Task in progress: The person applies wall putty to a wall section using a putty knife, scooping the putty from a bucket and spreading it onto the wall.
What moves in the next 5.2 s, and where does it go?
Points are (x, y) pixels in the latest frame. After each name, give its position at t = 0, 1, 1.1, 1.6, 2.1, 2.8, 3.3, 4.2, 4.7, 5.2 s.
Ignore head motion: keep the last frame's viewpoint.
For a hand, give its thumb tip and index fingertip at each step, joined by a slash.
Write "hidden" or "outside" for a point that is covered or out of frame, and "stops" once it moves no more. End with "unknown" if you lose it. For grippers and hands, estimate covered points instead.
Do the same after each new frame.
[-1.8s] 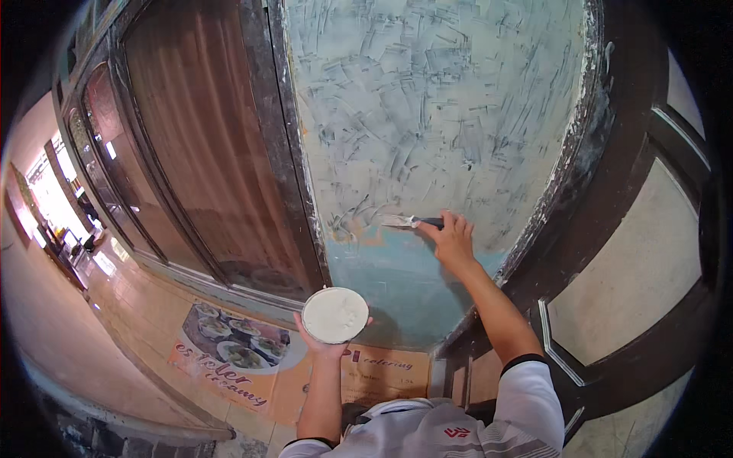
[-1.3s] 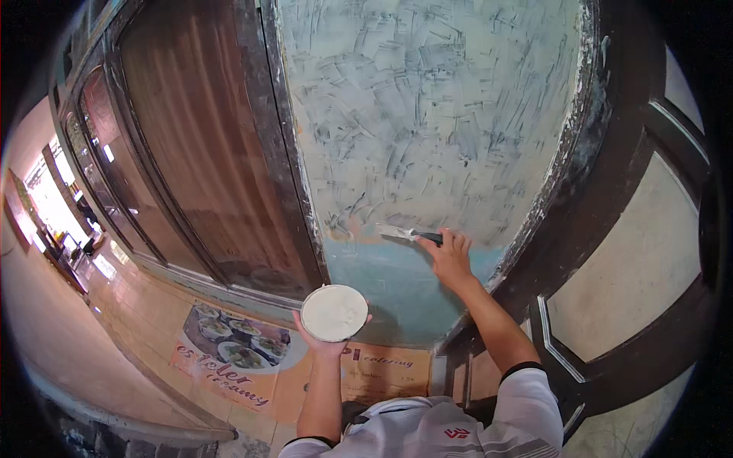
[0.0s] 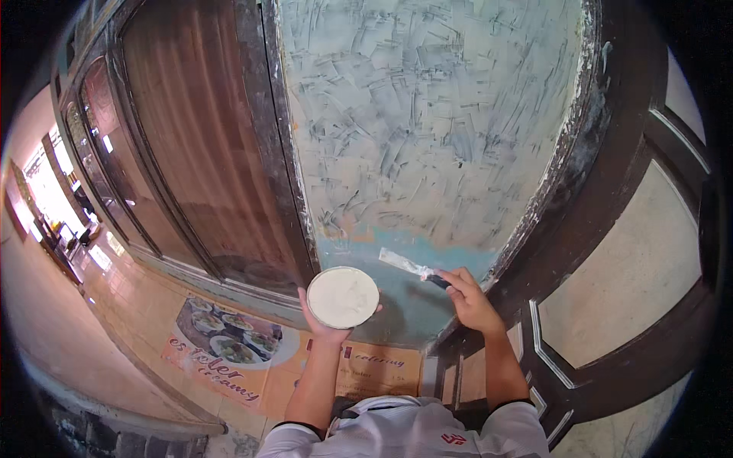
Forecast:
round tub of white putty: (342, 298) (333, 280) (327, 272) (310, 233) (285, 232) (275, 223) (279, 225) (288, 223) (288, 199) (287, 193)
putty knife with black and red handle: (421, 271) (450, 242) (450, 234) (365, 234) (326, 240) (307, 234) (327, 226) (344, 208) (345, 193) (343, 186)
left hand: (297, 288)/(341, 268) (277, 272)/(331, 244) (271, 263)/(326, 234) (255, 223)/(304, 197) (237, 219)/(281, 198) (230, 207)/(272, 188) (234, 208)/(279, 190) (244, 200)/(289, 183) (243, 176)/(291, 159) (241, 172)/(284, 154)
right hand: (451, 290)/(438, 274) (456, 268)/(454, 250) (453, 261)/(454, 241) (387, 255)/(387, 230) (342, 261)/(344, 241) (322, 247)/(326, 229) (342, 238)/(345, 224) (368, 238)/(359, 210) (364, 214)/(363, 197) (372, 192)/(343, 201)

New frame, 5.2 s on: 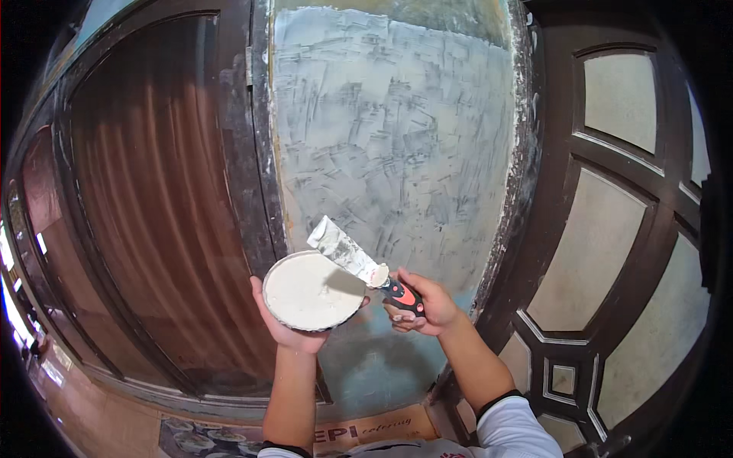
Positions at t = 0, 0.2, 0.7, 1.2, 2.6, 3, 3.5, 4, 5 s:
round tub of white putty: (313, 292) (316, 293) (329, 299) (329, 300) (299, 330) (296, 331) (294, 333) (289, 338) (312, 344)
putty knife with black and red handle: (372, 273) (370, 266) (374, 275) (417, 211) (411, 206) (410, 194) (412, 192) (411, 192) (411, 292)
left hand: (252, 279)/(300, 254) (257, 280)/(309, 256) (273, 292)/(320, 265) (272, 294)/(329, 264) (241, 320)/(299, 294) (240, 321)/(296, 296) (236, 326)/(290, 299) (233, 331)/(285, 303) (257, 332)/(312, 309)
right hand: (401, 271)/(378, 286) (400, 278)/(373, 280) (392, 311)/(385, 275) (416, 247)/(424, 213) (409, 247)/(416, 217) (409, 231)/(416, 203) (407, 231)/(415, 204) (408, 231)/(416, 203) (433, 309)/(421, 291)

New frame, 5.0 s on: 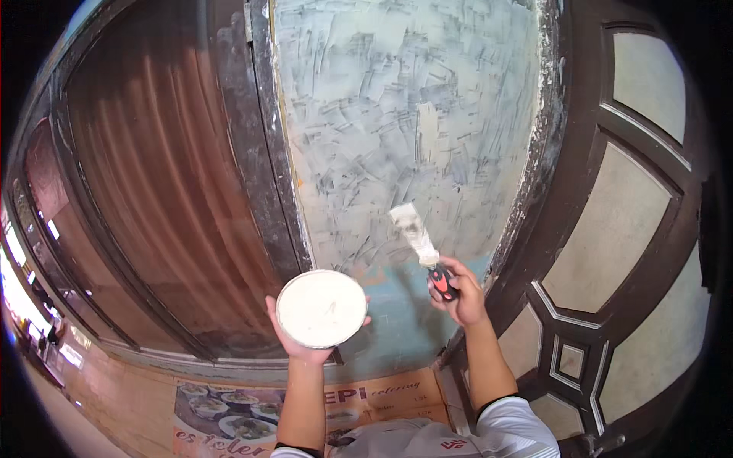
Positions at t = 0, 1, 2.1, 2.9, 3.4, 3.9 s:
round tub of white putty: (322, 309) (335, 307) (349, 302) (333, 305) (326, 305) (326, 306)
putty knife with black and red handle: (427, 255) (399, 304) (412, 282) (431, 157) stops
left hand: (266, 297)/(323, 272) (283, 293)/(330, 272) (292, 286)/(344, 263) (278, 291)/(337, 266) (271, 293)/(327, 268) (273, 294)/(326, 271)
right hand: (449, 276)/(437, 255) (429, 314)/(413, 302) (441, 292)/(434, 278) (430, 197)/(440, 166) (427, 196)/(436, 161) (424, 197)/(436, 161)

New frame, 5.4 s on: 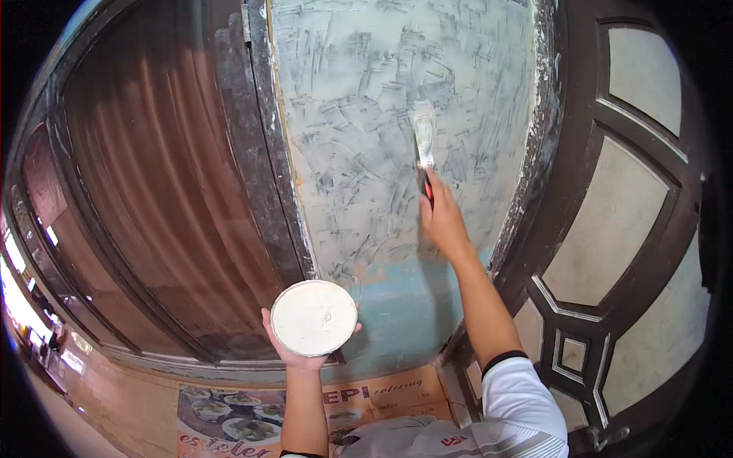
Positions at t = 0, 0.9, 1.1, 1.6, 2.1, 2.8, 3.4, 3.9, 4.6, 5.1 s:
round tub of white putty: (314, 318) (312, 324) (316, 321) (340, 316) (337, 319) (339, 318) (334, 317) (351, 314) (352, 289) (364, 278)
putty knife with black and red handle: (426, 161) (426, 219) (421, 233) (404, 304) (425, 295) (397, 315) (406, 307) (413, 296) (428, 280) (432, 249)
left hand: (263, 309)/(314, 283) (262, 315)/(313, 289) (264, 312)/(316, 285) (286, 303)/(335, 279) (284, 307)/(338, 281) (288, 307)/(333, 285) (284, 309)/(324, 285) (298, 300)/(346, 278) (302, 274)/(347, 254) (315, 262)/(361, 244)
right hand: (423, 202)/(432, 169) (427, 247)/(432, 219) (437, 262)/(433, 232) (428, 314)/(420, 301) (442, 301)/(439, 293) (421, 323)/(411, 312) (434, 307)/(424, 301) (440, 284)/(427, 296) (452, 282)/(442, 270) (461, 231)/(450, 243)

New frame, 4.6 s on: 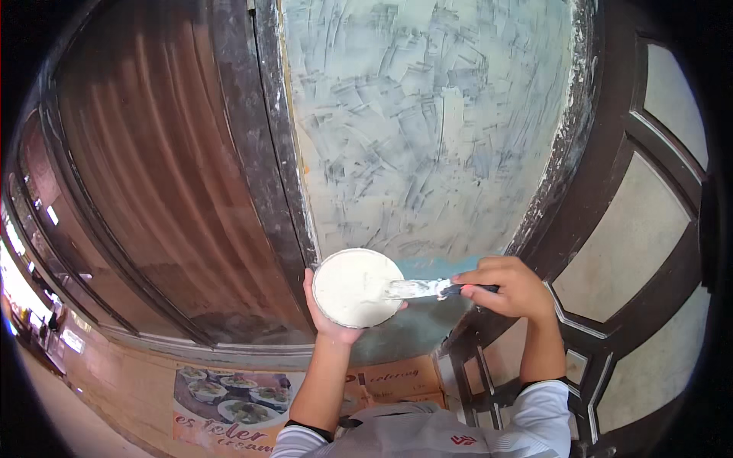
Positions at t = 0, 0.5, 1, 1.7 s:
round tub of white putty: (357, 289) (371, 277) (379, 267) (374, 263)
putty knife with black and red handle: (442, 289) (448, 253) (443, 252) (464, 192)
left hand: (304, 270)/(355, 250) (319, 258)/(370, 240) (327, 246)/(382, 228) (317, 240)/(378, 222)
right hand: (467, 292)/(458, 279) (481, 237)/(467, 248) (474, 246)/(459, 254) (466, 230)/(472, 206)

